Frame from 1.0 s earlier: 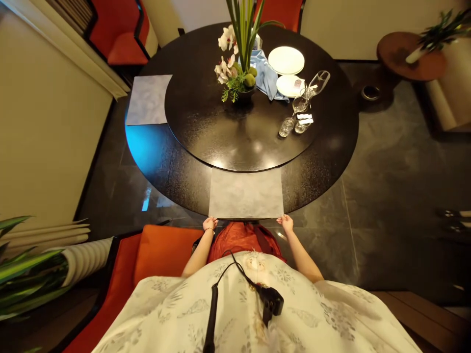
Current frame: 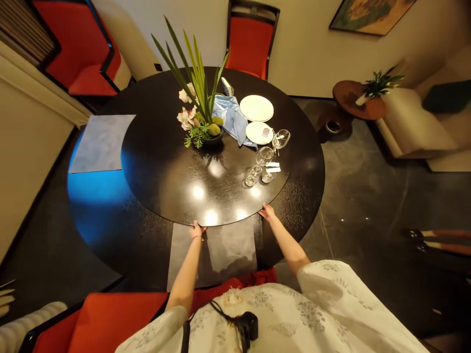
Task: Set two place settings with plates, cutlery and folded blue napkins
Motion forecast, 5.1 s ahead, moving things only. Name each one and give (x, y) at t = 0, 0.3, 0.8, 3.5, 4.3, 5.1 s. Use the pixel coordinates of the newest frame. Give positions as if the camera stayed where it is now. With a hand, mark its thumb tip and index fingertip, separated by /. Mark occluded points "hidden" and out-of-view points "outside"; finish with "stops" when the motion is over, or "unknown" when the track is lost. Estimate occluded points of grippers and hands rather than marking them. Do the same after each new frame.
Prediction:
large white plate: (256, 108) (256, 108) (256, 108) (213, 252) hidden (213, 252)
small white plate: (259, 132) (259, 132) (259, 132) (259, 132) (259, 132) (201, 179)
white wet wipe packet: (266, 132) (266, 132) (266, 132) (266, 132) (266, 132) (186, 181)
left hand: (196, 220)/(200, 222) (174, 218)/(174, 220) (203, 224)/(199, 226) (193, 254)/(192, 254) (194, 211)/(189, 214) (204, 178)/(182, 171)
right hand: (261, 202)/(265, 205) (241, 215)/(245, 217) (229, 225)/(230, 227) (235, 254)/(239, 248) unknown

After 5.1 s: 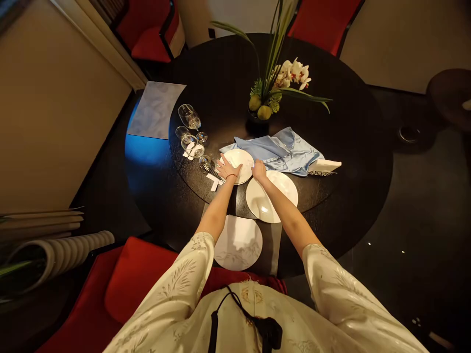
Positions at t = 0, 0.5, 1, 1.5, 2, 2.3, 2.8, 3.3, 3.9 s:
small white plate: (238, 166) (241, 166) (240, 236) (237, 236) (238, 237) (238, 240) stops
white chopstick rest: (188, 150) (188, 150) (188, 150) (188, 150) (188, 150) (188, 150) (191, 150) (191, 167) (235, 252)
white wet wipe packet: (224, 165) (209, 173) (200, 181) stops
left hand: (241, 165)/(221, 154) (215, 178)/(200, 164) (205, 189)/(202, 184) (216, 241)/(213, 236) (221, 243)/(215, 233) (206, 206)/(204, 198) (198, 157)/(199, 153) (193, 169)/(192, 167) (239, 255)/(238, 248)
right hand: (254, 167)/(255, 164) (261, 167)/(260, 165) (257, 238)/(261, 235) (251, 245)/(255, 243) (252, 249)/(255, 254) (253, 246)/(255, 250) (254, 230)/(255, 235) (252, 230)/(254, 232) (240, 248)/(245, 245)

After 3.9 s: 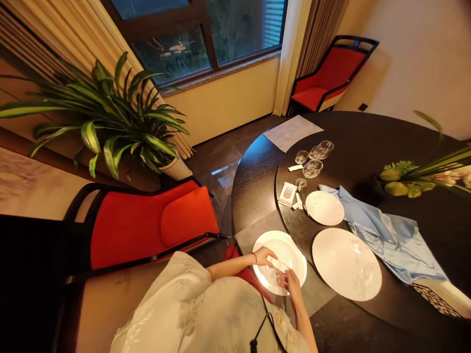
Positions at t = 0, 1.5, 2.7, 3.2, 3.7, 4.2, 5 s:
white chopstick rest: (278, 265) (307, 290) (310, 292) (309, 291) (312, 290) (319, 292) (319, 292)
pair of dark chopsticks: (303, 201) (303, 201) (303, 201) (300, 202) (305, 200) (332, 253) (316, 318)
left hand: (277, 272)/(277, 266) (258, 236)/(257, 236) (299, 193)/(301, 196) (295, 195)/(296, 196) (296, 191)/(295, 193) (308, 250)/(306, 248) (300, 306)/(305, 312)
right hand: (284, 267)/(284, 271) (312, 305)/(313, 298) (314, 303)/(318, 303) (317, 303)/(316, 302) (321, 301)/(319, 299) (320, 261)/(316, 257) (298, 314)/(294, 303)

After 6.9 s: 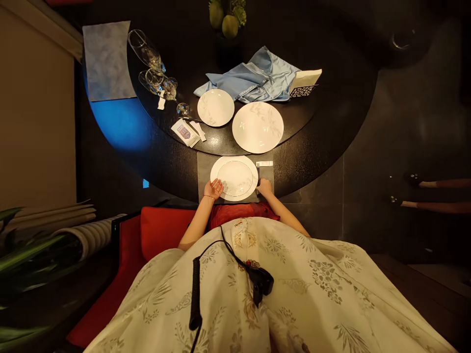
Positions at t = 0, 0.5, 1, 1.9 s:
slim white toothpick packet: (202, 134) (203, 132) (215, 140) (263, 188)
left hand: (212, 178)/(217, 177) (205, 130)/(199, 125) (213, 136)/(210, 131) (194, 130)/(176, 132)
right hand: (257, 187)/(260, 183) (259, 184)/(259, 180) (243, 166)/(243, 164) (265, 190)/(263, 190)

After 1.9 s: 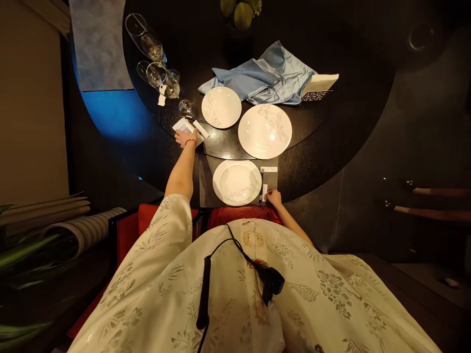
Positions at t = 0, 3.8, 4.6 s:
white wet wipe packet: (184, 129) (211, 193) (211, 193)
clear glass tumbler: (146, 72) hidden (189, 166)
right hand: (267, 194)/(265, 194) (254, 165)/(255, 168) (264, 172)/(265, 173)

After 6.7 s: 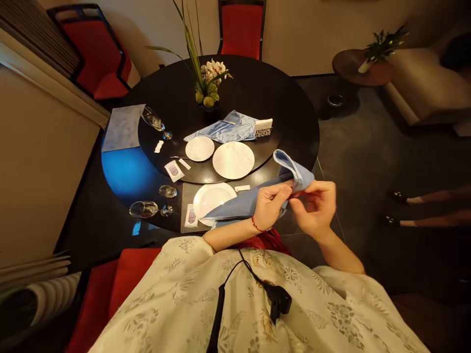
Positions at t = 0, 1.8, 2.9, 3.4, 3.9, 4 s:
light blue cloth napkin: (261, 194) (348, 121) (299, 173) (292, 173) (296, 168) (297, 167)
left hand: (290, 190)/(295, 201) (301, 170)/(297, 178) (307, 217)/(304, 227) (280, 209)/(274, 211) (281, 153)/(280, 156) (279, 154)/(279, 154)
right hand: (289, 199)/(299, 190) (413, 118)/(414, 120) (274, 158)/(274, 159) (274, 154)/(273, 155) (277, 155)/(277, 154) (277, 152)/(275, 152)

